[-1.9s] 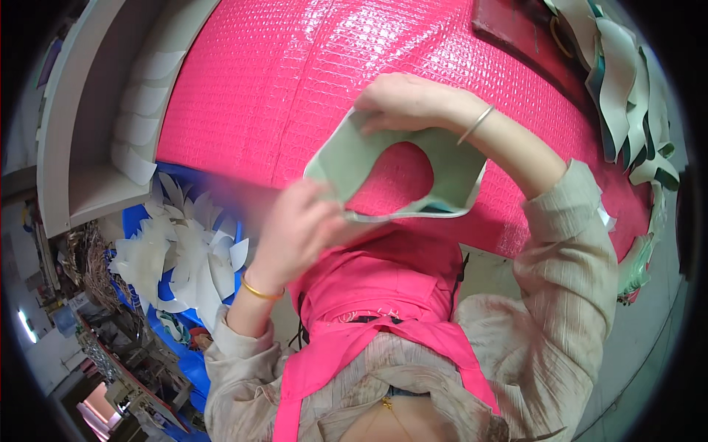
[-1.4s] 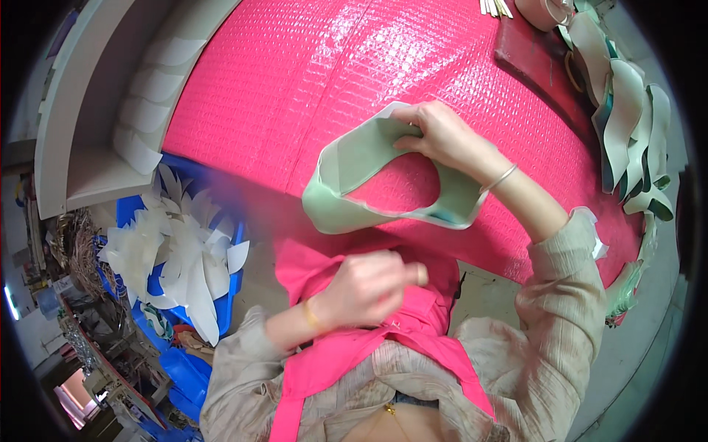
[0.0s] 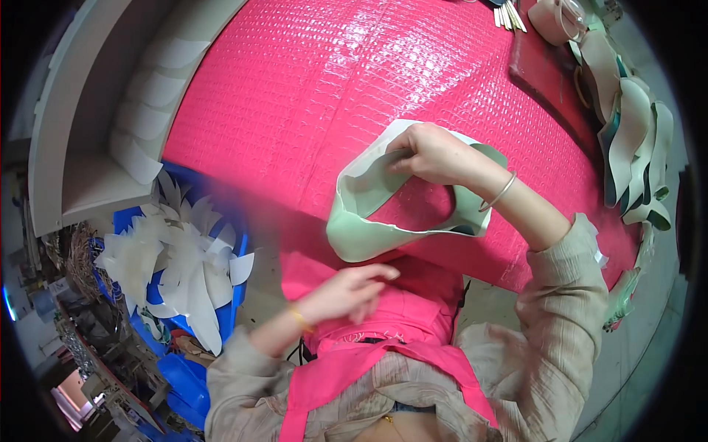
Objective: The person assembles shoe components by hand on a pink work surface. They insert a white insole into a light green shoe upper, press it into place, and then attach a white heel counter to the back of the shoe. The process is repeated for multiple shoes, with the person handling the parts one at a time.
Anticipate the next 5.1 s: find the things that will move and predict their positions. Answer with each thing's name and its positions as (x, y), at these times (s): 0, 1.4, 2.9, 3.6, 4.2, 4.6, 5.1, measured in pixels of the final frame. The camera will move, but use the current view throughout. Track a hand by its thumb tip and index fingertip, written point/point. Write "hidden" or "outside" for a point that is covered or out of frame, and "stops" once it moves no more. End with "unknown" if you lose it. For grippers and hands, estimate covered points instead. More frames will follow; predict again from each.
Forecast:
light green shoe upper: (382, 193) (383, 205) (400, 175) (445, 195) (449, 214) (451, 207) (452, 185)
left hand: (377, 281)/(390, 277) (401, 217)/(398, 184) (419, 310)/(438, 284) (430, 226)/(430, 198) (428, 203)/(431, 175) (430, 186)/(434, 161) (438, 180)/(442, 156)
right hand: (398, 170)/(387, 159) (405, 168)/(407, 156) (447, 155)/(457, 143) (445, 165)/(434, 152) (427, 147)/(420, 135) (433, 145)/(424, 132) (458, 154)/(463, 136)

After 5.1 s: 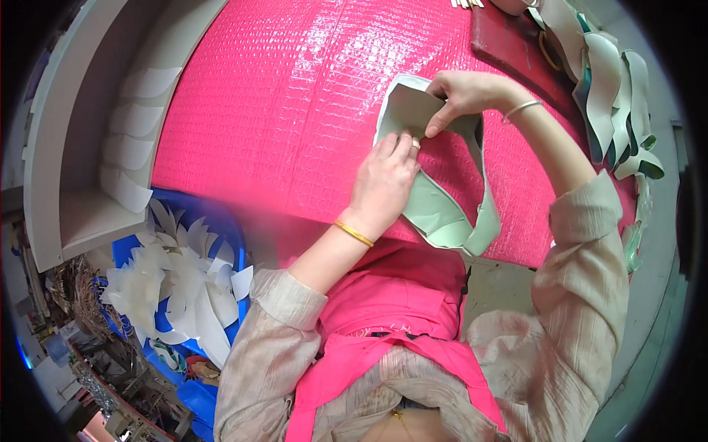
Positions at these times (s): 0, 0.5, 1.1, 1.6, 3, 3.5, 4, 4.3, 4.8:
light green shoe upper: (431, 166) (434, 168) (439, 164) (444, 159) (442, 145) (446, 146) (452, 145) stops
left hand: (416, 163)/(416, 139) (413, 165)/(416, 139) (434, 156)/(435, 137) (440, 153)/(442, 137) (427, 151)/(436, 126) (439, 146)/(447, 127) (451, 152)/(459, 131) (452, 155)/(462, 133) (459, 154)/(472, 136)
right hand: (431, 134)/(435, 116) (428, 120)/(427, 105) (442, 114)/(444, 102) (462, 123)/(471, 113) (462, 121)/(469, 115) (469, 110)/(478, 115) (474, 130)/(480, 114) (476, 137)/(479, 113) (503, 170)/(508, 138)

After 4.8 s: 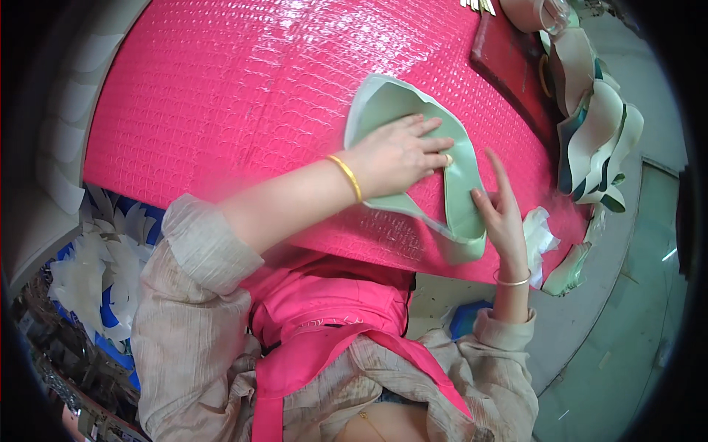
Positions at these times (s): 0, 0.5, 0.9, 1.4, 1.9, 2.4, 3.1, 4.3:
light green shoe upper: (426, 160) (408, 166) (409, 165) (396, 162) (416, 150) (389, 182) (342, 197) (406, 163)
left hand: (431, 171)/(450, 154) (418, 174)/(445, 160) (421, 171)/(447, 161) (403, 108)/(420, 77) (410, 281)/(397, 276) (309, 252)/(327, 232) (276, 187)/(264, 177) (376, 154)/(368, 125)
right hand: (473, 194)/(484, 159) (449, 219)/(434, 178) (446, 236)/(428, 206) (424, 149)/(429, 106) (491, 133)/(487, 103) (408, 244)/(394, 205) (366, 215)/(329, 195) (435, 257)/(437, 182)

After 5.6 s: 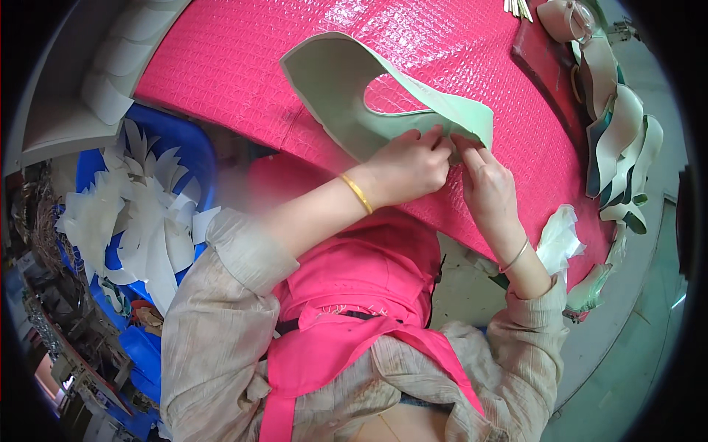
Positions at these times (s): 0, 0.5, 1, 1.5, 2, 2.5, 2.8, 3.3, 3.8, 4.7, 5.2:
light green shoe upper: (376, 105) (374, 103) (371, 96) (385, 102) (389, 105) (394, 101) (397, 110) (422, 130) (419, 80) (434, 88) (473, 119)
left hand: (430, 167)/(434, 160) (438, 157)/(444, 135) (436, 146)/(456, 106) (436, 156)/(449, 130) (441, 177)/(454, 155) (455, 174)/(469, 152) (443, 174)/(456, 151) (393, 185)/(402, 164) (266, 101)/(268, 56) (432, 8)/(434, 16) (516, 57)/(505, 62)
right hand: (471, 166)/(459, 134) (458, 159)/(459, 149) (467, 145)/(464, 139) (477, 166)/(465, 144) (480, 182)/(472, 161) (488, 176)/(479, 148) (483, 187)/(476, 168) (470, 184)/(462, 147) (490, 142)/(480, 126) (441, 123)/(447, 145) (537, 158)/(543, 132)

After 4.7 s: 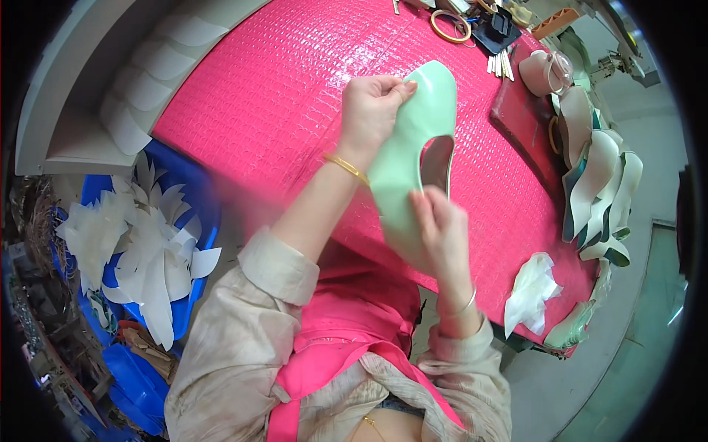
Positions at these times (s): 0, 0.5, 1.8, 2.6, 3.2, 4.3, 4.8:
light green shoe upper: (412, 160) (442, 188) (452, 220) (435, 224) (418, 225) (414, 188) (619, 318)
left hand: (415, 85)/(417, 91) (482, 131)/(475, 134) (372, 306)/(367, 293) (413, 268)/(407, 258) (407, 181)/(415, 178) (406, 129)/(406, 129) (355, 139)/(363, 129)
right hand: (415, 192)/(421, 209) (498, 217)/(507, 193) (493, 175)/(472, 179) (486, 190)/(465, 185) (453, 223)/(460, 192) (475, 242)/(499, 213) (597, 342)/(595, 345)

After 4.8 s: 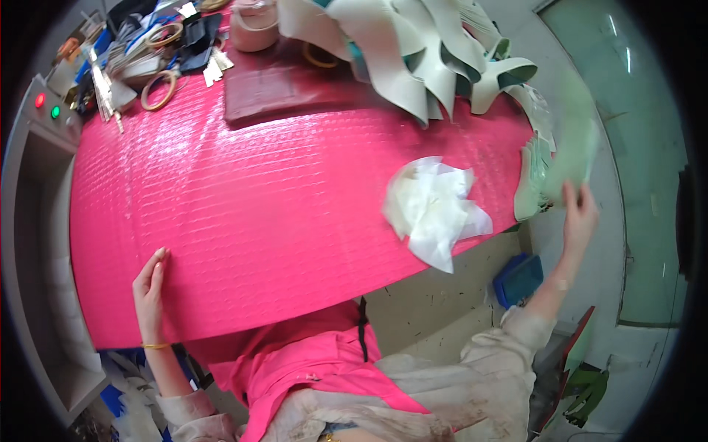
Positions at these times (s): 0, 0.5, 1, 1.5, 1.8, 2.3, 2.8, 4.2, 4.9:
light green shoe upper: (573, 138) (554, 157) hidden hidden hidden hidden hidden hidden hidden
white shoe upper with teal lining: (387, 61) (387, 61) (387, 61) (388, 85) (493, 178) (288, 226) (220, 275) (203, 253) (203, 253)
left hand: (161, 261)/(164, 245) (208, 267)/(205, 243) (304, 40)/(320, 1) (317, 43)/(326, 37) (350, 56)/(344, 53) (264, 197)/(272, 193) (175, 253)/(187, 244) (435, 238)/(455, 193) (425, 252)/(447, 185)
right hand: (570, 186)/(570, 189) (540, 165)/(544, 163) (394, 16)/outside (405, 94)/(403, 78) (547, 205)/(545, 176) (338, 333)/(323, 325) (243, 261)/(219, 242) (472, 230)/(472, 227) (474, 242)/(473, 235)

